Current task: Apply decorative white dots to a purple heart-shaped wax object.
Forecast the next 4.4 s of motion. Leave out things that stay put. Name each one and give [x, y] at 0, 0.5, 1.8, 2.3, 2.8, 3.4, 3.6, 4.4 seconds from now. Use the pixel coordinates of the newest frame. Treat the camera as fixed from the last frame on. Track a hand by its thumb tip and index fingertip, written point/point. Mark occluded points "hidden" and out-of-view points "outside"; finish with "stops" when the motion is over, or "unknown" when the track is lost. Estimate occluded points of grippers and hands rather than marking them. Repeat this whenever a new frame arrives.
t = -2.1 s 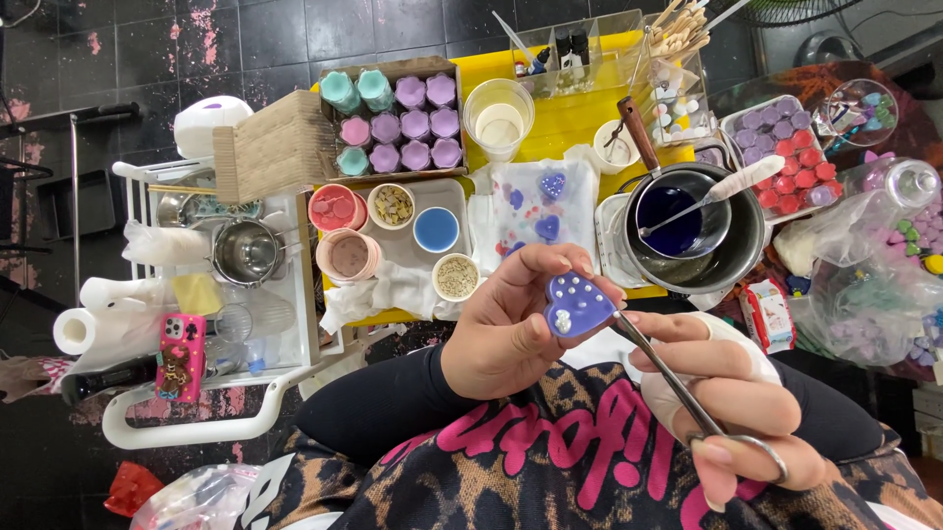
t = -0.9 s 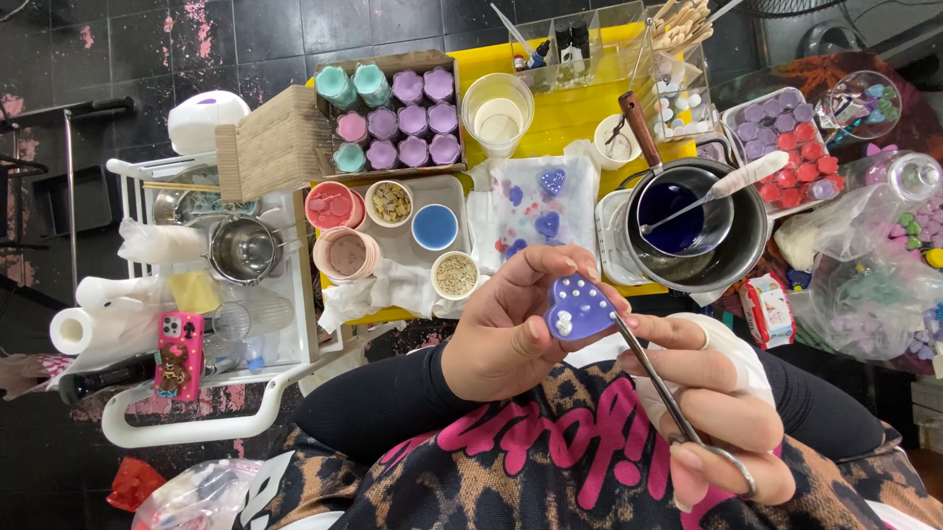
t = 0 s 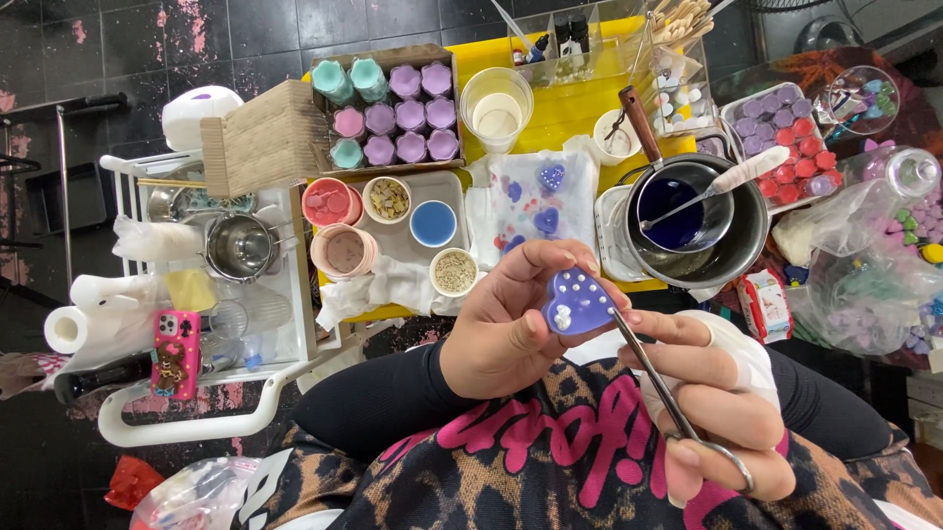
metal scissor-handled forceps: [666, 397] [661, 398] [713, 424] [679, 420] [673, 418] [683, 413] [682, 411] [698, 417]
left hand: [533, 317]/[568, 273] [531, 315]/[567, 271] [521, 302]/[577, 262] [523, 300]/[575, 254] [527, 302]/[572, 261] stops
right hand: [679, 500]/[693, 444] [673, 497]/[696, 446] [766, 516]/[792, 452] [725, 517]/[746, 436] [720, 522]/[746, 438] [741, 516]/[774, 432] [730, 517]/[766, 437] [752, 521]/[786, 436]

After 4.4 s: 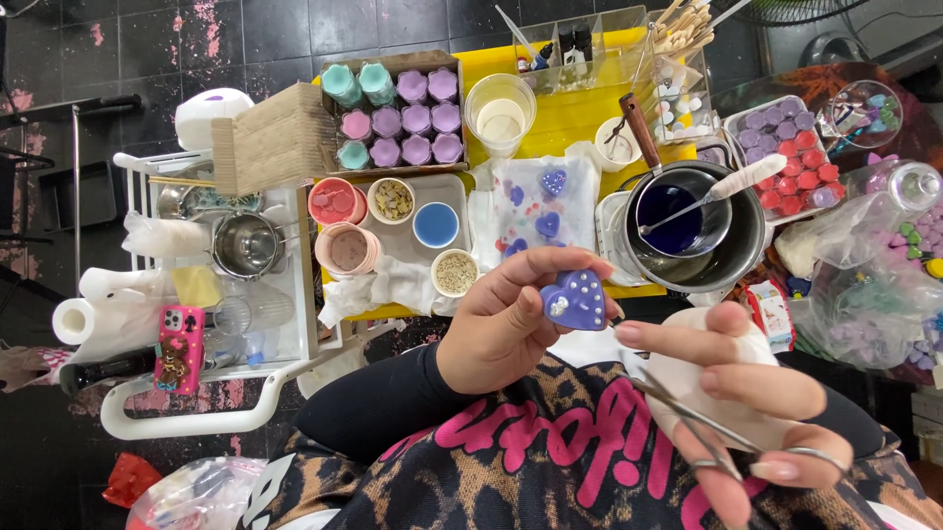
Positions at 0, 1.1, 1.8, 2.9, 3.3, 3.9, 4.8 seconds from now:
purple wax heart with white dots: [573, 300] [574, 303] [571, 305] [540, 293] stops
metal scissor-handled forceps: [695, 420] [672, 414] [704, 423] [616, 409] [609, 401] [640, 404] [632, 375]
left hand: [525, 296]/[580, 267] [525, 296]/[583, 270] [524, 294]/[580, 274] [489, 258]/[550, 266] [492, 259]/[555, 266] stops
right hand: [748, 523]/[783, 439] [732, 515]/[758, 435] [768, 529]/[795, 452] [703, 503]/[671, 422] [707, 502]/[673, 415] [732, 502]/[715, 417] [715, 464]/[697, 380]

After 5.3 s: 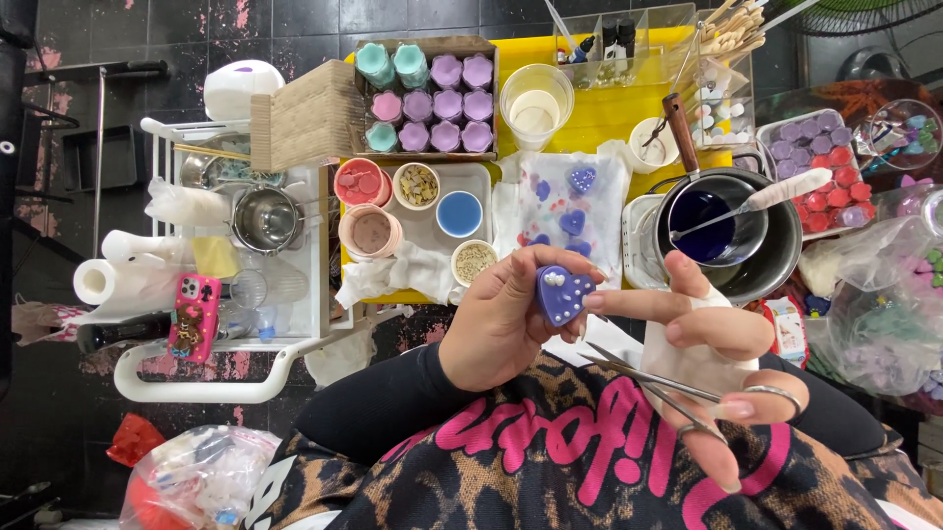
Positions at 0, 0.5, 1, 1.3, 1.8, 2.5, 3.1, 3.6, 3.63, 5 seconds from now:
purple wax heart with white dots: [563, 294] [566, 293] [568, 292] [568, 290] [574, 287] [541, 278] [441, 256] [420, 279] [421, 279] [446, 261]
metal scissor-handled forceps: [657, 383] [674, 372] [664, 365] [654, 358] [657, 397] [706, 346] [585, 275] [524, 271] [522, 271] hidden
left hand: [514, 255]/[577, 268] [515, 254]/[581, 267] [521, 255]/[585, 268] [521, 255]/[586, 266] [528, 249]/[591, 265] [503, 231]/[557, 252] [408, 242]/[439, 213] [389, 265]/[425, 238] [390, 264]/[426, 238] [421, 239]/[459, 222]
right hand: [739, 482]/[735, 393] [754, 477]/[763, 387] [703, 440]/[682, 306] [735, 455]/[733, 365] [742, 491]/[733, 412] [791, 439]/[781, 328] [561, 273]/[566, 261] [508, 278]/[518, 262] [509, 278]/[518, 264] [518, 289]/[520, 286]

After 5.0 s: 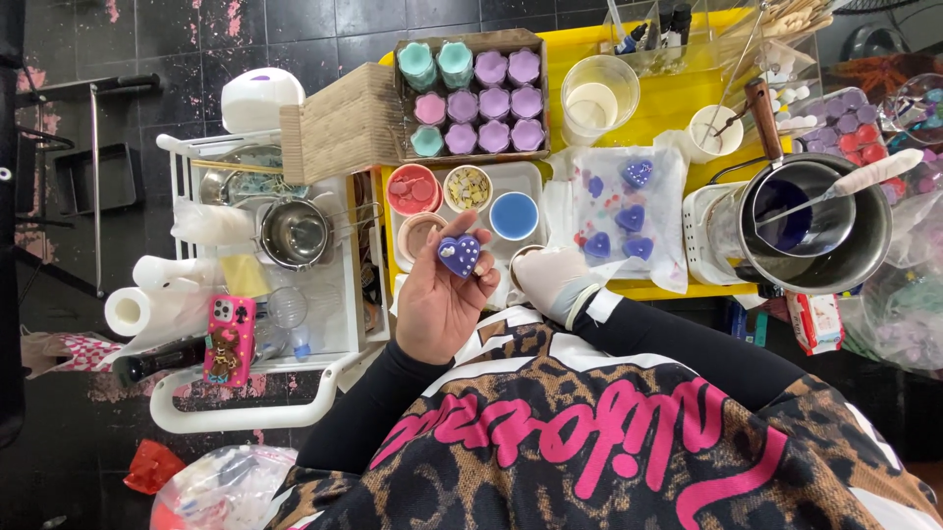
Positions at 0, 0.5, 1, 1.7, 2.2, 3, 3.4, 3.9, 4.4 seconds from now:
purple wax heart with white dots: [458, 255] [481, 242] [564, 237] [593, 250] [589, 250] [600, 253] stops
metal scissor-handled forceps: hidden [549, 276] [562, 288] [592, 316] [727, 392] [644, 363] [628, 363] [616, 355] [621, 367]
left hand: [432, 234]/[470, 215] [456, 225]/[492, 205] [534, 208]/[591, 206] [559, 216]/[623, 218] [545, 216]/[605, 218] [549, 218]/[618, 217] stops
right hand: [530, 280]/[532, 277] [546, 284]/[550, 274] [568, 315]/[573, 295] [589, 319]/[589, 300] [816, 526]/[774, 407] [681, 455]/[656, 369] [682, 465]/[651, 379] [662, 466]/[637, 385] [651, 474]/[626, 396]

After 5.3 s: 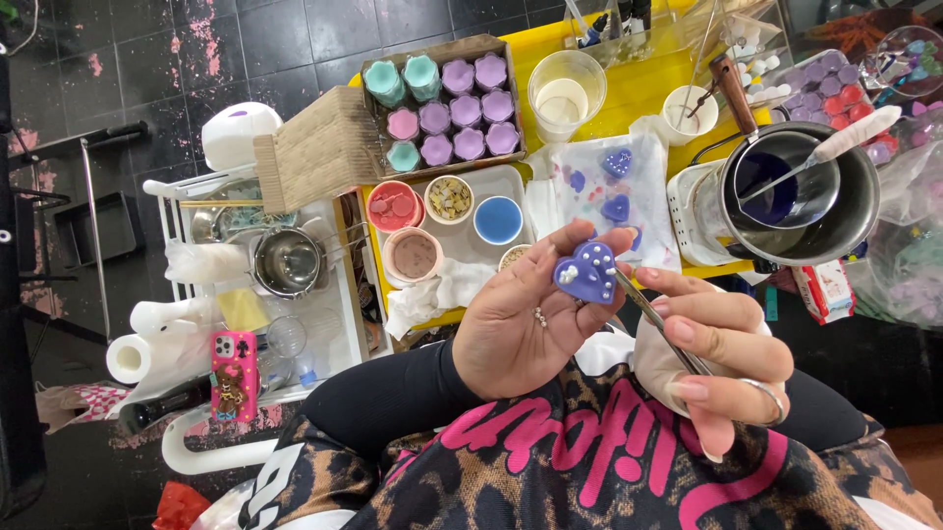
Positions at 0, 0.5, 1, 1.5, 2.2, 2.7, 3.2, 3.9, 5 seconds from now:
purple wax heart with white dots: [586, 274] [582, 290] [586, 294] [585, 294] [587, 294] [587, 294] [588, 295] stops
metal scissor-handled forceps: [673, 340] [651, 350] [640, 350] [631, 350] [632, 351] [632, 351] [632, 351] [638, 358] [693, 368]
left hand: [542, 249]/[585, 232] [537, 251]/[594, 252] [543, 256]/[596, 262] [539, 261]/[590, 262] [541, 261]/[592, 262] [544, 264]/[592, 262] [544, 260]/[592, 260] [543, 260]/[594, 261] [551, 258]/[612, 262]
right hand: [731, 455]/[688, 371] [721, 466]/[677, 389] [695, 477]/[659, 397] [667, 480]/[645, 401] [665, 479]/[646, 400] [665, 479]/[646, 400] [665, 484]/[648, 399] [658, 488]/[650, 406] [729, 483]/[784, 411]

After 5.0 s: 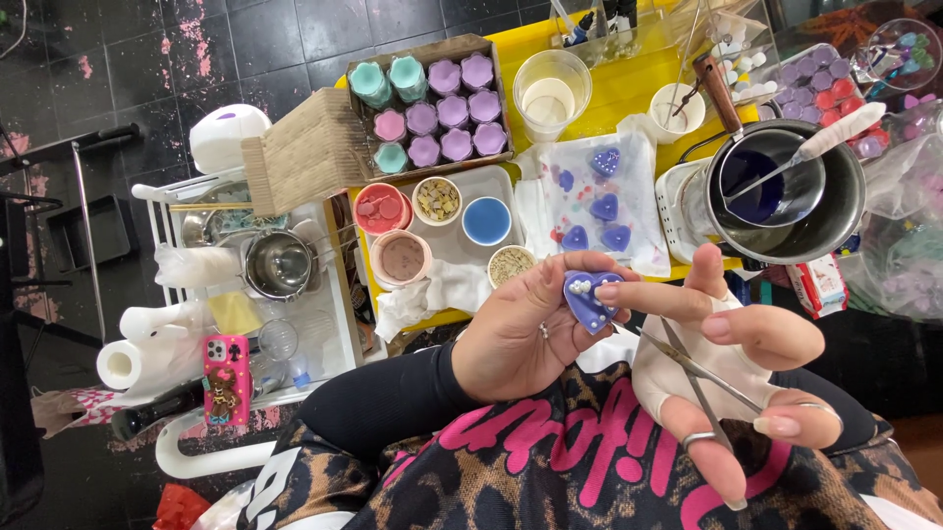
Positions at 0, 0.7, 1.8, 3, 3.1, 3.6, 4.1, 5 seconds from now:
purple wax heart with white dots: [591, 297] [593, 298] [541, 236] [541, 245] [542, 244] [559, 263] [564, 279] [565, 280]
metal scissor-handled forceps: [690, 368] [682, 368] [582, 351] [577, 350] [577, 351] [674, 346] [630, 359] [619, 357]
small bunch of white pearl beads: [545, 330] [545, 329] [526, 287] [525, 294] [525, 293] [526, 306] [528, 320] [528, 319]
left hand: [547, 260]/[607, 263] [548, 257]/[612, 263] [496, 212]/[545, 194] [494, 217]/[547, 205] [495, 218]/[546, 205] [511, 239]/[552, 232] [517, 259]/[557, 249] [518, 257]/[559, 250]
right hand: [728, 483]/[781, 409] [726, 491]/[788, 422] [616, 445]/[589, 366] [604, 448]/[586, 376] [600, 448]/[582, 380] [725, 480]/[691, 393] [661, 472]/[636, 395] [627, 467]/[617, 396]

